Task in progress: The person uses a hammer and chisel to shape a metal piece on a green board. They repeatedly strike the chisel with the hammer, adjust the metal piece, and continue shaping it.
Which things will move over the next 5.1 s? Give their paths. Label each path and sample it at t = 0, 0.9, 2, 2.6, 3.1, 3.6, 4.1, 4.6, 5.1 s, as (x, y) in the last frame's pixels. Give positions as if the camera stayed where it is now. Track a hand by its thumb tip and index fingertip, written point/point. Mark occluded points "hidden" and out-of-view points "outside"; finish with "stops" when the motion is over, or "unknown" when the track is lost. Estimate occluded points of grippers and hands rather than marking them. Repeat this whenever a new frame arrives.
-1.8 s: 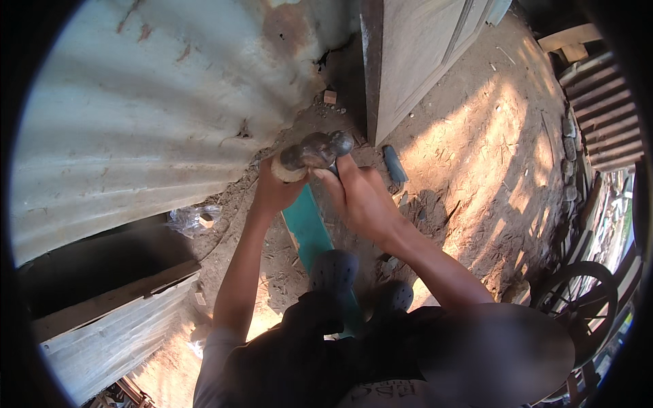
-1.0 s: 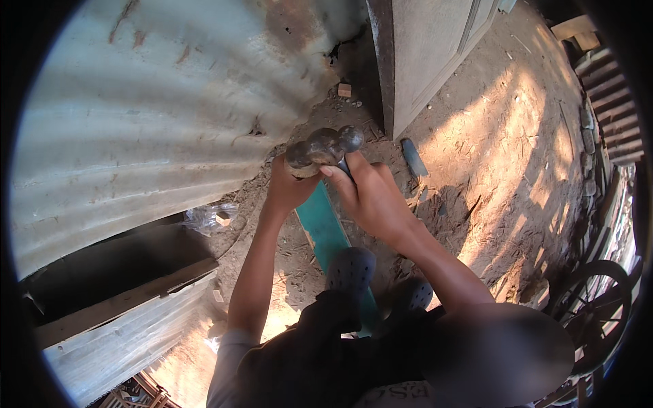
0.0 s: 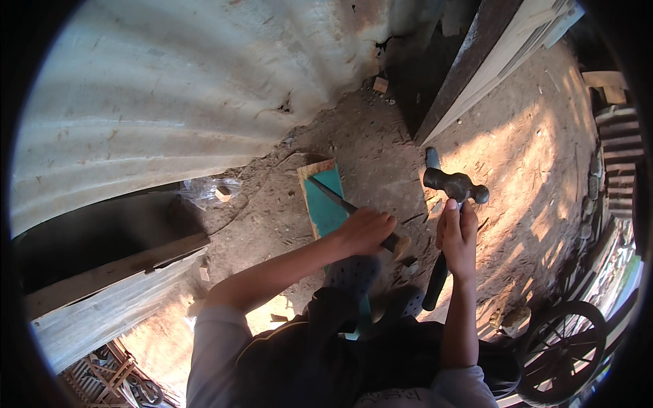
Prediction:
ball-peen hammer: (452, 204) (520, 202) (580, 240) (514, 249) (460, 248) (465, 187) stops
wooden-handled chisel: (359, 214) (366, 184) (309, 211) (359, 206) (392, 223) (384, 228) stops
gray sandpaper sheet: (433, 158) (433, 158) (433, 158) (433, 158) (433, 158) (433, 158) (440, 164) (363, 162) (353, 169)
left hand: (377, 244)/(382, 228) (370, 193)/(367, 177) (331, 189)/(314, 198) (364, 208)/(356, 200) (409, 239)/(416, 222) (412, 256)/(421, 242) (401, 258)/(404, 244) (371, 242)/(372, 226) (393, 271)/(397, 254)
right hand: (451, 198)/(449, 213) (468, 200)/(466, 207) (492, 238)/(490, 233) (455, 244)/(459, 239) (427, 245)/(432, 241) (450, 186)/(455, 183) (434, 171)/(442, 166) (370, 168)/(376, 157) (364, 171)/(365, 162)

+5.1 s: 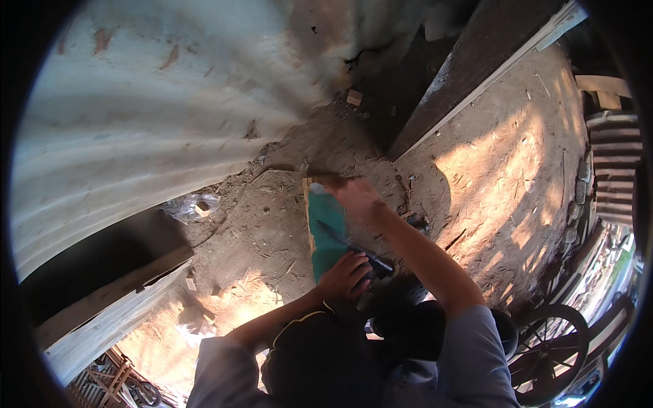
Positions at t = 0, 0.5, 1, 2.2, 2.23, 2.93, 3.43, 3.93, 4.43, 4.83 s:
gray sandpaper sheet: (322, 187) (303, 181) (315, 180) (317, 180) (317, 179) (318, 181) (316, 175) (315, 177) (312, 176) (309, 177)
left hand: (366, 283)/(369, 268) (360, 274)/(360, 259) (299, 180)/(288, 184) (304, 185)/(295, 191) (304, 184)/(295, 191) (300, 183)/(292, 188) (298, 177)/(288, 182) (297, 185)/(289, 191) (294, 182)/(287, 190) (292, 190)/(286, 199)
right hand: (334, 186)/(335, 177) (309, 184)/(310, 168) (328, 175)/(338, 169) (308, 216)/(319, 178) (307, 216)/(318, 176) (304, 222)/(319, 183) (301, 214)/(316, 178) (301, 216)/(316, 181) (298, 213)/(312, 179) (297, 218)/(310, 185)

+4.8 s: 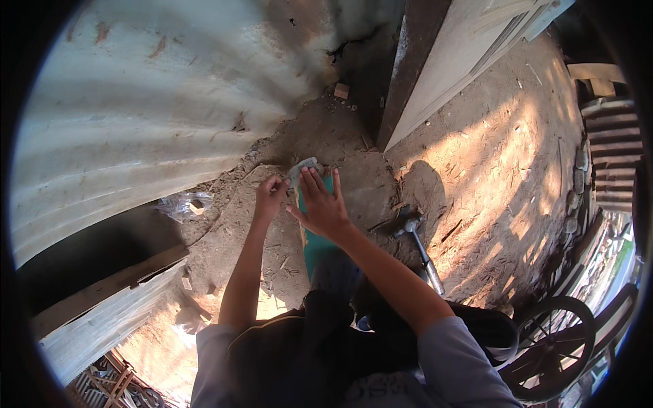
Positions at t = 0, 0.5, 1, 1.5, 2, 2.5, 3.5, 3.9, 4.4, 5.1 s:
gray sandpaper sheet: (304, 169) (300, 176) (294, 179) (283, 174) (327, 167) (325, 170) (313, 173) (316, 174) stops
left hand: (288, 184)/(283, 193) (287, 189)/(282, 199) (281, 193)/(272, 201) (274, 168)/(262, 178) (313, 168)/(299, 175) (310, 176)/(299, 178) (300, 178)/(291, 181) (303, 175)/(292, 178) (303, 178)/(295, 180) (309, 174)/(297, 180)
right hand: (292, 210)/(306, 178) (288, 211)/(302, 178) (280, 219)/(297, 182) (287, 211)/(302, 179) (327, 173)/(345, 153) (323, 175)/(342, 171) (316, 175)/(338, 173) (326, 182)/(339, 180) (327, 174)/(338, 174) (330, 173)/(343, 173)

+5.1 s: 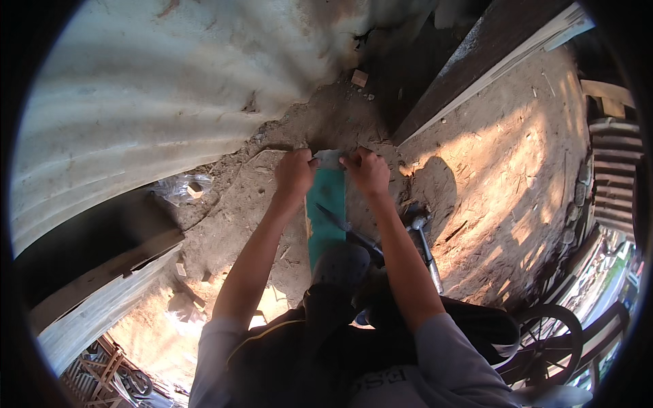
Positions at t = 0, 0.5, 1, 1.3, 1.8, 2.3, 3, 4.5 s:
gray sandpaper sheet: (328, 159) (325, 160) (331, 164) (312, 163) (315, 160) (315, 160) (327, 171) (358, 165)
left hand: (317, 161)/(304, 166) (311, 166)/(299, 171) (322, 168)/(310, 173) (301, 166)/(288, 173) (304, 165)/(292, 173) (303, 165)/(291, 172) (281, 148)/(277, 159) (312, 164)/(304, 172)
right hand: (340, 162)/(353, 163) (335, 162)/(349, 164) (347, 161)/(359, 165) (328, 163)/(340, 166) (331, 159)/(344, 160) (331, 160)/(342, 160) (349, 158)/(357, 156) (373, 250)/(381, 234)

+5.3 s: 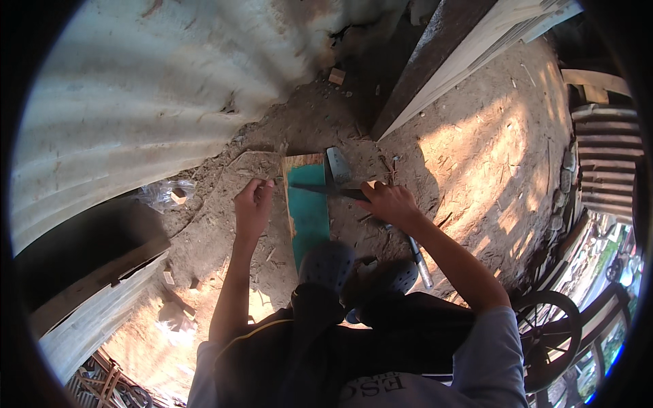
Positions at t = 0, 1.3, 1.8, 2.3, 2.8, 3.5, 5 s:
wooden-handled chisel: (349, 194) (329, 186) (329, 185) (334, 182) (342, 177) (339, 185) (339, 190)
left hand: (271, 182)/(269, 189) (214, 178)/(221, 199) (214, 178)/(222, 199) (213, 178)/(221, 198) (214, 178)/(221, 198) (218, 176)/(223, 198) (221, 176)/(225, 198)
right hand: (363, 193)/(372, 177) (330, 191)/(345, 177) (327, 192)/(344, 183) (336, 192)/(353, 180) (346, 193)/(356, 180) (353, 201)/(359, 183) (354, 207)/(363, 192)

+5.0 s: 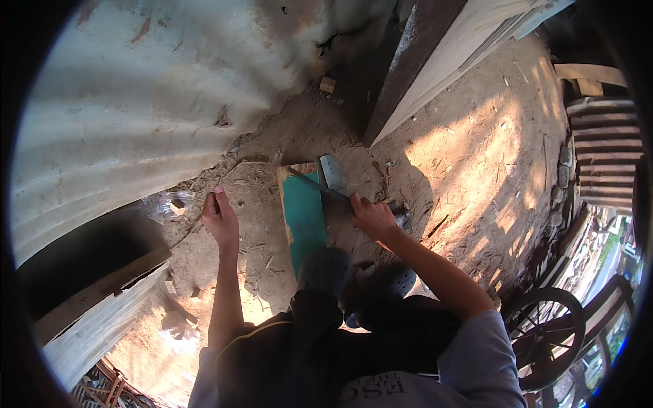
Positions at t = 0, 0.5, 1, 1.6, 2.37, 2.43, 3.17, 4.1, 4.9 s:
wooden-handled chisel: (335, 197) (337, 207) (339, 210) (342, 184) (407, 186) (414, 191) (457, 212) (370, 220) (336, 237)
left hand: (218, 187)/(223, 208) (218, 187)/(223, 207) (217, 187)/(223, 207) (231, 183)/(236, 199) (260, 190)/(261, 193) (258, 192)/(259, 195) (225, 213)/(230, 211) (256, 244)/(252, 238) (348, 249)/(349, 236)
right hand: (349, 213)/(358, 198) (344, 222)/(352, 204) (347, 207)/(356, 191) (350, 200)/(361, 187) (405, 196)/(420, 197) (413, 202)/(430, 208) (459, 236)/(464, 230) (370, 240)/(367, 229) (400, 234)/(400, 225)

